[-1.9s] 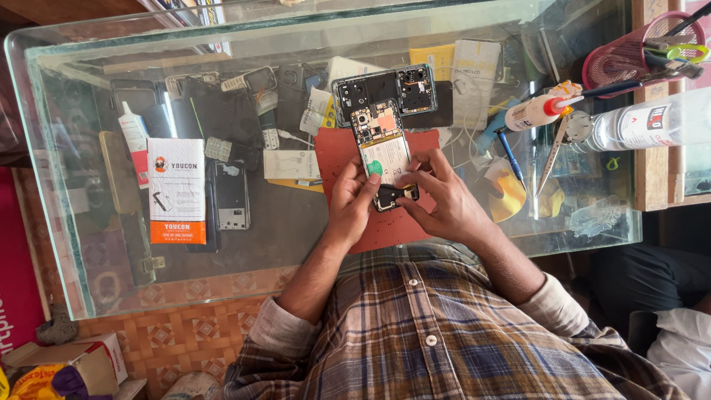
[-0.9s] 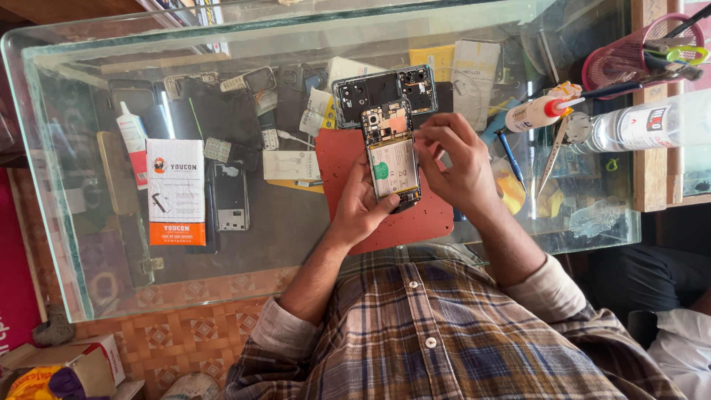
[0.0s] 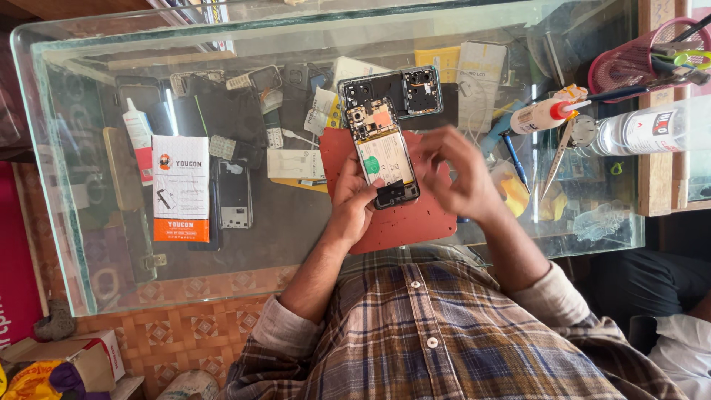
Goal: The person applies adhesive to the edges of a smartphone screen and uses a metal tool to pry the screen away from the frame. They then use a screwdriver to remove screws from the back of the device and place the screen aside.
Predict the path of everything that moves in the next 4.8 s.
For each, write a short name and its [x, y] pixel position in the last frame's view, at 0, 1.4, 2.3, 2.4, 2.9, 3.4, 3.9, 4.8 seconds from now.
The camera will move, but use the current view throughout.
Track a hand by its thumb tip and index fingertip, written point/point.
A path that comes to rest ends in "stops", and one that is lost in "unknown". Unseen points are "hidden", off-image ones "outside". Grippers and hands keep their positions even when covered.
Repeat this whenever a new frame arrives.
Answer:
opened smartphone with black screen: [382, 154] [371, 154] [368, 152] [369, 152] [369, 152] [373, 154] [371, 154] [386, 172]
small black phone speaker cover: [394, 194] [471, 144] stops
left hand: [379, 181]/[372, 147] [374, 179]/[363, 154] [382, 183]/[363, 152] [381, 182]/[363, 152] [376, 183]/[362, 153] [379, 184]/[367, 151] [377, 182]/[364, 150] [361, 163]/[376, 144]
right hand: [420, 172]/[418, 155] [449, 171]/[448, 161] [418, 185]/[420, 177] [417, 185]/[418, 178] [412, 193]/[420, 177] [424, 181]/[421, 179] [435, 173]/[422, 175] [404, 224]/[414, 191]

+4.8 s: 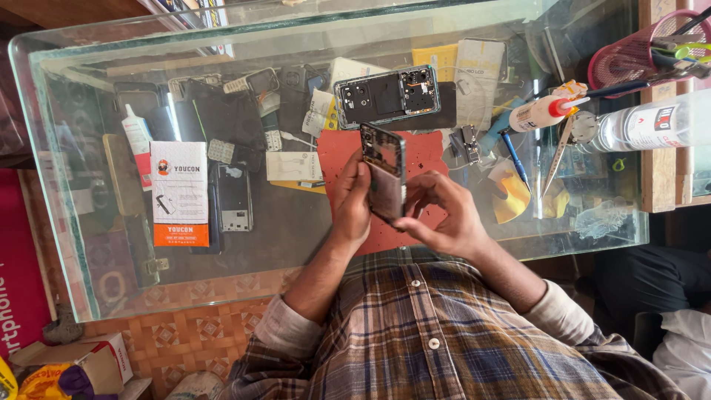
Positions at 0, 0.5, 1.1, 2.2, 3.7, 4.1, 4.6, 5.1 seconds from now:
opened smartphone with black screen: [384, 173] [383, 173] [371, 170] [382, 169] [344, 163] [343, 180] [341, 179] [354, 172]
white squeeze bottle with red cap: [539, 114] [539, 114] [539, 107] [473, 194] [460, 207] [453, 193] [448, 204] [477, 201]
left hand: [360, 164]/[375, 145] [386, 164]/[370, 133] [371, 158]/[364, 144] [385, 165]/[382, 149] [315, 152]/[289, 131] [312, 181]/[303, 164] [311, 178]/[301, 160] [323, 196]/[308, 163]
right hand: [403, 225]/[413, 191] [425, 208]/[433, 190] [525, 120]/[562, 105] [456, 200]/[485, 168] [451, 214]/[466, 188] [444, 202]/[460, 175] [442, 214]/[455, 187] [467, 208]/[486, 183]

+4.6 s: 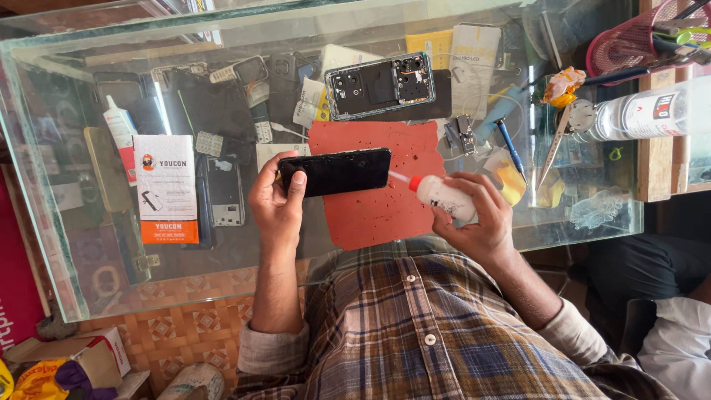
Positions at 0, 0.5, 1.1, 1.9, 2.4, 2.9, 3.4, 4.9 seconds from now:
opened smartphone with black screen: [334, 172] [348, 165] [375, 167] [374, 161] [370, 157] [345, 142] [342, 142] [365, 150]
white squeeze bottle with red cap: [444, 197] [473, 194] [475, 182] [445, 210] [438, 218] [438, 226] [447, 218] [451, 200]
left hand: [304, 172]/[293, 153] [317, 189]/[301, 156] [357, 191]/[354, 167] [356, 186]/[352, 164] [354, 181]/[349, 158] [347, 174]/[334, 150] [342, 173]/[328, 149] [349, 174]/[350, 150]
right hand: [438, 206]/[451, 179] [464, 200]/[482, 175] [461, 188]/[491, 165] [436, 219]/[453, 191] [432, 228]/[442, 198] [432, 233]/[446, 207] [439, 226]/[455, 198] [439, 207]/[462, 181]

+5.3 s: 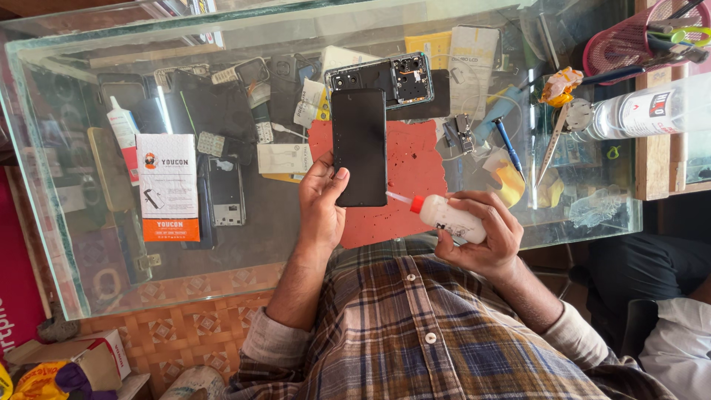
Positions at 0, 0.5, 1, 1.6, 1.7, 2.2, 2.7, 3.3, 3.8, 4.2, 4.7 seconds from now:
opened smartphone with black screen: [359, 148] [362, 148] [360, 148] [358, 148] [360, 149] [370, 158] [377, 164] [376, 164] [377, 164] [369, 170] [359, 174]
white squeeze bottle with red cap: [450, 219] [454, 216] [450, 220] [450, 225] [453, 223] [458, 202] [465, 188] [469, 194] [470, 193] [516, 149] [593, 142]
left hand: [345, 170]/[345, 148] [346, 171]/[347, 147] [345, 171]/[346, 148] [344, 170]/[345, 147] [344, 171]/[345, 149] [348, 175]/[355, 153] [353, 177]/[360, 158] [352, 178]/[359, 157] [352, 179]/[360, 158] [343, 175]/[338, 149] [363, 169]/[350, 154]
right hand: [440, 225]/[457, 198] [443, 221]/[458, 195] [442, 225]/[458, 200] [438, 233]/[456, 206] [442, 229]/[458, 203] [444, 207]/[468, 183] [451, 192]/[475, 167] [452, 199]/[475, 176] [454, 197]/[476, 175] [496, 162]/[536, 146] [569, 151]/[613, 145]

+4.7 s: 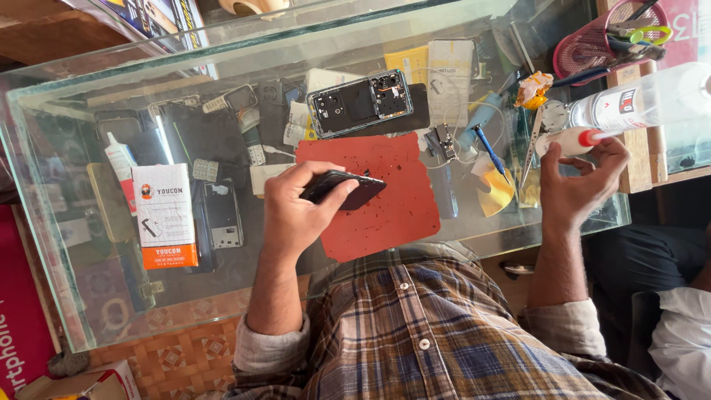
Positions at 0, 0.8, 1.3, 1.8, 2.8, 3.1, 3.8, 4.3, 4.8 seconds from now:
opened smartphone with black screen: [348, 189] [366, 182] [376, 170] [384, 170] [381, 168] [381, 175] [383, 180] stops
metal tweezers: [531, 147] [531, 136] [487, 162] [457, 184] [450, 177] [456, 144] [465, 141] [460, 148] [459, 149]
left hand: [351, 183]/[337, 170] [372, 174]/[365, 159] [408, 174]/[367, 144] [413, 169]/[369, 146] [409, 167]/[365, 147] [412, 172]/[367, 152] [414, 180]/[372, 157] [407, 182]/[381, 164] [405, 177]/[380, 166]
right hand: [554, 150]/[594, 142] [521, 152]/[537, 143] [479, 166]/[506, 155] [451, 178]/[485, 176] [446, 166]/[474, 170] [457, 151]/[481, 142] [458, 152]/[478, 135] [445, 153]/[469, 138] [441, 149]/[464, 135]

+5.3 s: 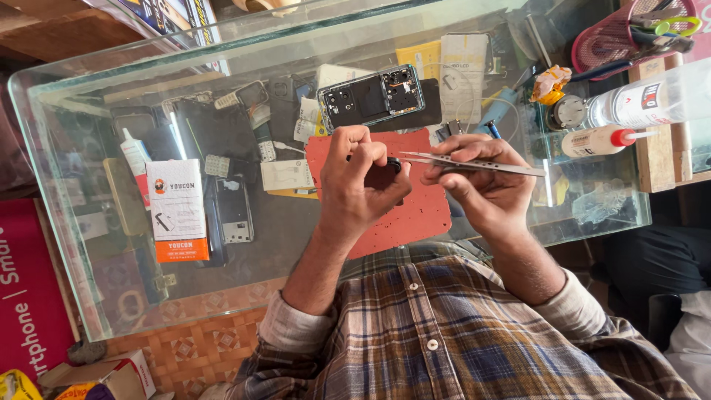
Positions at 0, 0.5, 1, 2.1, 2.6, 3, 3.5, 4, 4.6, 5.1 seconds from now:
opened smartphone with black screen: [382, 173] [383, 176] [385, 177] [369, 176] [367, 176] [368, 174] [365, 174] [363, 175] [360, 175] [357, 173]
metal tweezers: [473, 164] [480, 172] [473, 168] [442, 175] [437, 179] [438, 179] [436, 160] [435, 159] [435, 171] [436, 177]
left hand: [406, 164]/[381, 155] [408, 170]/[382, 156] [411, 171]/[386, 157] [375, 146]/[349, 148] [370, 142]/[347, 142] [367, 139]/[343, 142] [368, 144]/[346, 143] [367, 149]/[345, 147] [362, 150]/[341, 147] [354, 148]/[338, 143]
right hand: [448, 174]/[460, 158] [442, 171]/[450, 161] [441, 168]/[452, 161] [411, 170]/[422, 167] [410, 174]/[419, 173] [413, 177]/[415, 174] [413, 163]/[414, 159] [408, 164]/[411, 160] [407, 173]/[408, 167] [409, 180]/[411, 173]

